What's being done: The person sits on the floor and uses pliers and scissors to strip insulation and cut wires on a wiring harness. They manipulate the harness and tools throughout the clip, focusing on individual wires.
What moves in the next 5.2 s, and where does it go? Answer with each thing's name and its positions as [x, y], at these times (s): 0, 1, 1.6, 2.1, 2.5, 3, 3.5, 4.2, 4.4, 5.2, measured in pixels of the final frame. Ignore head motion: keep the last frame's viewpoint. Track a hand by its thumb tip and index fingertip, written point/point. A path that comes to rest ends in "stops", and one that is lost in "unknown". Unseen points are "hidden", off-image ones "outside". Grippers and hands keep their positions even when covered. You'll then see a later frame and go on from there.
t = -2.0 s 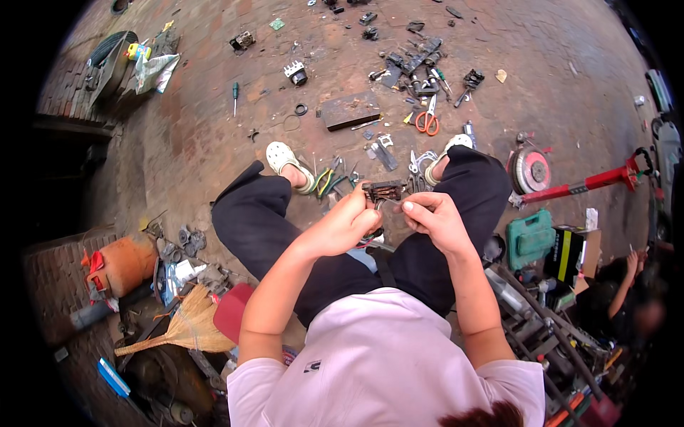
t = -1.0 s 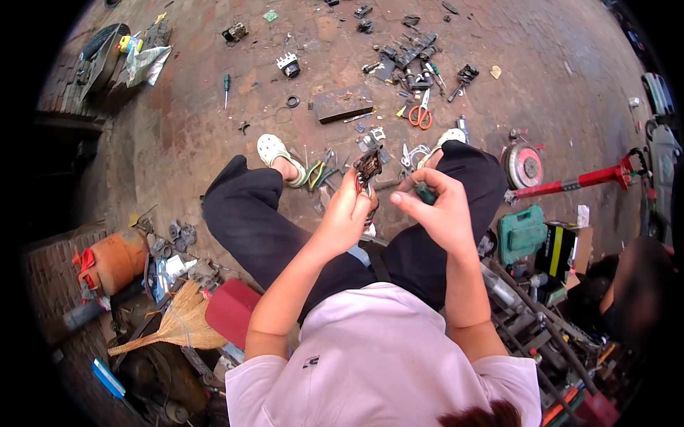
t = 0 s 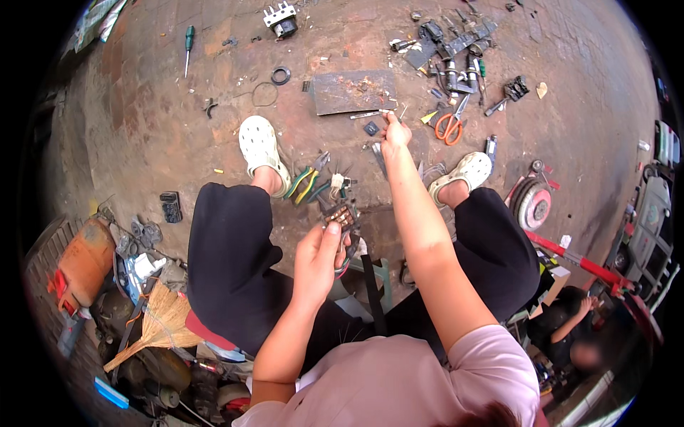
wiring harness with black switch block: [341, 224] [358, 288] [378, 349] [389, 365] [409, 351] [425, 336] [428, 340] [438, 343] [436, 346] [424, 328]
green-handled screwdriver: [401, 117] [407, 307] [401, 347] [417, 361] [429, 347] [444, 344] [450, 338] [443, 335] [444, 339] [469, 312]
left hand: [333, 223]/[347, 222] [328, 288]/[366, 276] [349, 357]/[389, 341] [423, 376]/[407, 351] [426, 361]/[415, 344] [443, 348]/[425, 322] [438, 358]/[429, 332] [425, 359]/[436, 346] [423, 361]/[436, 347] [410, 347]/[405, 348]
right hand: [390, 110]/[391, 115] [405, 309]/[400, 298] [402, 353]/[395, 344] [402, 355]/[410, 356] [417, 349]/[418, 339] [428, 343]/[433, 336] [436, 343]/[437, 336] [450, 332]/[432, 328] [451, 333]/[432, 335] [460, 312]/[456, 297]

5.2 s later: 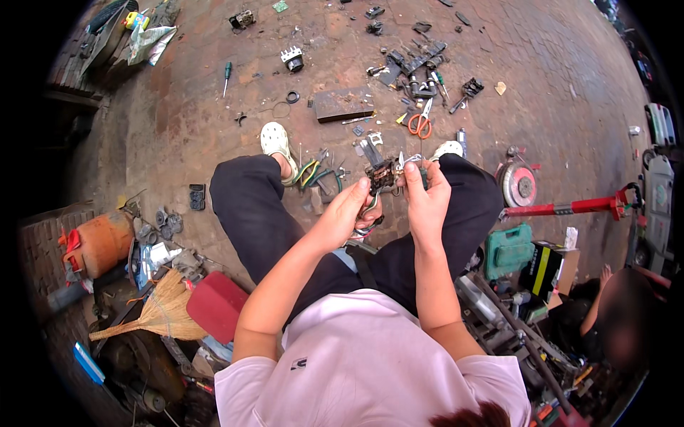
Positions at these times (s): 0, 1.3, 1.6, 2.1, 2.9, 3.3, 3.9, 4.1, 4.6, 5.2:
wiring harness with black switch block: [381, 179] [321, 128] [324, 133] [342, 154] [364, 182] [375, 185] [389, 184] [387, 180] [385, 187] [387, 180]
green-handled screwdriver: [421, 174] [379, 112] [371, 150] [364, 184] [391, 209] [405, 218] [405, 202] [401, 201] [402, 207] [405, 201]
left hand: [364, 177]/[370, 208] [313, 129]/[325, 139] [314, 132]/[328, 139] [330, 162]/[343, 170] [374, 185]/[371, 193] [394, 184]/[377, 198] [389, 188]/[395, 189] [379, 186]/[384, 197] [366, 182]/[374, 191] [371, 181]/[373, 181]
right hand: [407, 164]/[407, 165] [380, 111]/[374, 117] [359, 147]/[360, 143] [368, 190]/[362, 190] [375, 205]/[397, 211] [382, 211]/[405, 211] [410, 199]/[407, 186] [409, 189]/[399, 185] [406, 197]/[407, 196] [411, 186]/[405, 189]

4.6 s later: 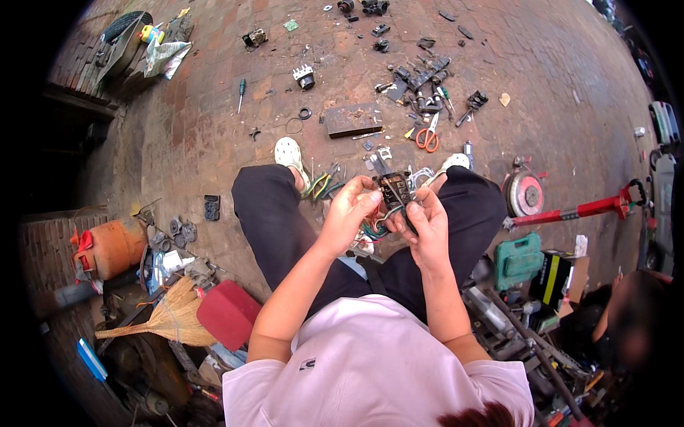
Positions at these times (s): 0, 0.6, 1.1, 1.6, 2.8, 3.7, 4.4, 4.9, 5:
wiring harness with black switch block: [390, 193] [392, 188] [384, 181] [387, 186] [346, 160] [356, 170] [362, 176] [371, 181] [371, 182]
green-handled screwdriver: [406, 211] [409, 207] [402, 198] [417, 184] [394, 134] [376, 183] [380, 191] [394, 198] [394, 198]
left hand: [372, 188]/[380, 197] [377, 188]/[379, 189] [379, 192]/[374, 183] [379, 193]/[380, 188] [338, 164]/[337, 163] [346, 179]/[343, 172] [351, 187]/[348, 180] [363, 188]/[364, 182] [364, 188]/[366, 183]
right hand: [410, 202]/[411, 201] [415, 192]/[409, 195] [378, 196]/[389, 189] [401, 175]/[403, 178] [385, 131]/[390, 139] [379, 186]/[379, 190] [388, 191]/[381, 204] [380, 199]/[393, 192] [382, 199]/[395, 192]

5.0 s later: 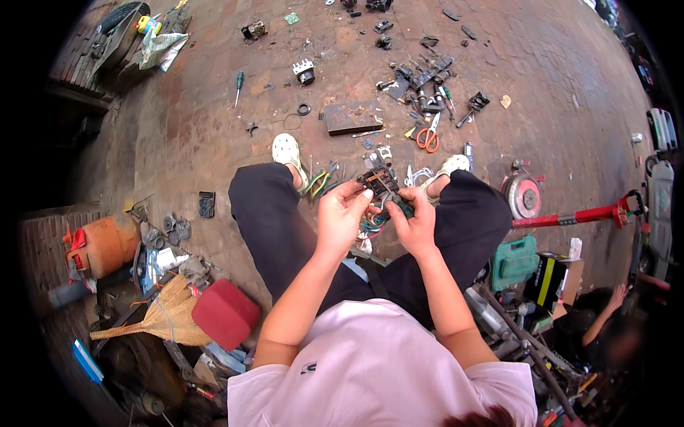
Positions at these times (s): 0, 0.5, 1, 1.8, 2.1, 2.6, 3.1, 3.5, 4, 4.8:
wiring harness with black switch block: [377, 187] [373, 193] [391, 204] [376, 204] [385, 210] [386, 194] [381, 191] [380, 213] [341, 177] [339, 173]
green-handled screwdriver: [400, 203] [396, 215] [407, 204] [399, 224] [412, 213] [395, 221] [378, 222] [445, 172] [411, 136] [383, 118]
small copper contact strip: hidden hidden hidden hidden hidden hidden hidden [422, 171] [395, 135] [366, 106]
left hand: [370, 192]/[372, 187] [379, 191]/[375, 198] [371, 194]/[390, 201] [362, 201]/[379, 191] [383, 218]/[385, 209] [380, 211]/[381, 206] [374, 208]/[375, 201] [379, 204]/[383, 206] [330, 171]/[334, 169] [344, 173]/[337, 169]
right hand: [387, 204]/[401, 197] [382, 217]/[396, 210] [407, 204]/[407, 203] [377, 217]/[390, 205] [394, 205]/[396, 205] [386, 218]/[393, 209] [380, 222]/[386, 210] [432, 168]/[431, 174] [400, 136]/[401, 140] [376, 117]/[382, 121]

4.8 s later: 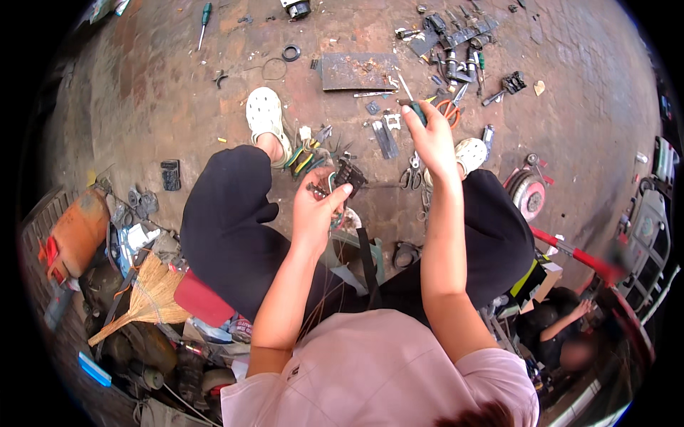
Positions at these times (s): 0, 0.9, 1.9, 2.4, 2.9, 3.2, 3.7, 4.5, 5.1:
wiring harness with black switch block: [341, 183] [399, 272] [407, 290] [403, 297] [418, 320] [415, 334] [414, 306] [425, 273] [341, 213]
green-handled screwdriver: [415, 107] hidden hidden [445, 359] [463, 357] [456, 364] [484, 343] [469, 298] [458, 268]
left hand: [349, 187]/[337, 173] [408, 276]/[393, 251] [412, 292]/[400, 276] [402, 301]/[393, 289] [405, 329]/[403, 323] [401, 348]/[403, 341] [396, 317]/[400, 290] [403, 285]/[410, 270] [318, 201]/[326, 208]
right hand: [406, 106]/[411, 108] outside [333, 426]/outside [418, 305]/[431, 285] [450, 312]/[441, 299] [446, 315]/[433, 317] [476, 283]/[456, 289] [472, 259]/[459, 266] [428, 195]/[418, 197]

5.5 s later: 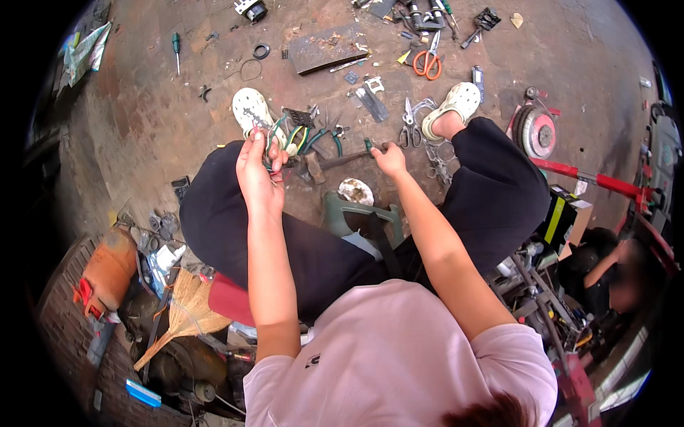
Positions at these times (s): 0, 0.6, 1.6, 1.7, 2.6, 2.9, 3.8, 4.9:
wiring harness with black switch block: [280, 130] [288, 128] [326, 150] [331, 162] [358, 232] [360, 230] [369, 250] [346, 225]
green-handled screwdriver: [372, 145] [321, 88] hidden hidden hidden hidden hidden hidden
teal-handled pliers: [328, 135] [326, 137] [374, 262] [379, 271] [396, 340] [406, 347] [389, 340] [398, 328]
left hand: [258, 133]/[265, 134] [273, 137]/[278, 144] [324, 168]/[317, 158] [331, 181]/[325, 171] [347, 246]/[350, 246] [340, 252]/[338, 238] [348, 259]/[346, 257] [349, 239]/[344, 231]
right hand: [374, 148]/[382, 147] [315, 141]/[319, 155] [388, 215]/[377, 234] [383, 232]/[379, 246] [398, 275]/[399, 293] [396, 295]/[382, 289] [389, 296]/[372, 276] [399, 283]/[380, 268]

